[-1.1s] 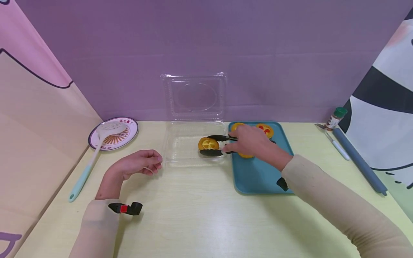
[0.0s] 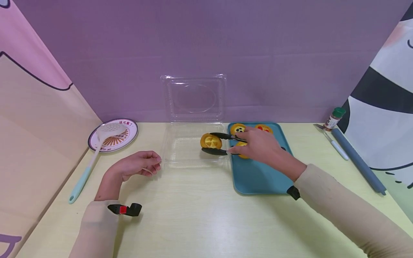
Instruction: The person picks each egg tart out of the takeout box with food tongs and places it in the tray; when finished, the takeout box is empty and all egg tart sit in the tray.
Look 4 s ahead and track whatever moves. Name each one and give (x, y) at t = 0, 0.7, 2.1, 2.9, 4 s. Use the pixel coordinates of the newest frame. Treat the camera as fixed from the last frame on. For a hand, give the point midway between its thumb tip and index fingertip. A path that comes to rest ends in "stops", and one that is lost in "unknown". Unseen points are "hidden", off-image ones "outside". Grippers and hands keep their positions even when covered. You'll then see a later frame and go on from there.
egg tart with yellow fruit topping: (211, 142) (216, 140) (270, 141) (269, 150) (269, 150)
black food tongs: (239, 145) (246, 146) (303, 150) (300, 157) (299, 157)
right hand: (226, 142) (233, 143) (287, 148) (283, 156) (283, 153)

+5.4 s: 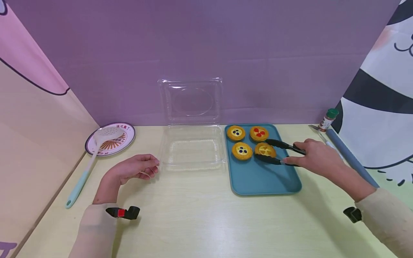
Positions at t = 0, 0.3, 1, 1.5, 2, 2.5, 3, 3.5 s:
black food tongs: (296, 156) (300, 153) (321, 149) (321, 160) stops
right hand: (281, 153) (286, 148) (311, 149) (315, 154) (314, 156) (312, 157) stops

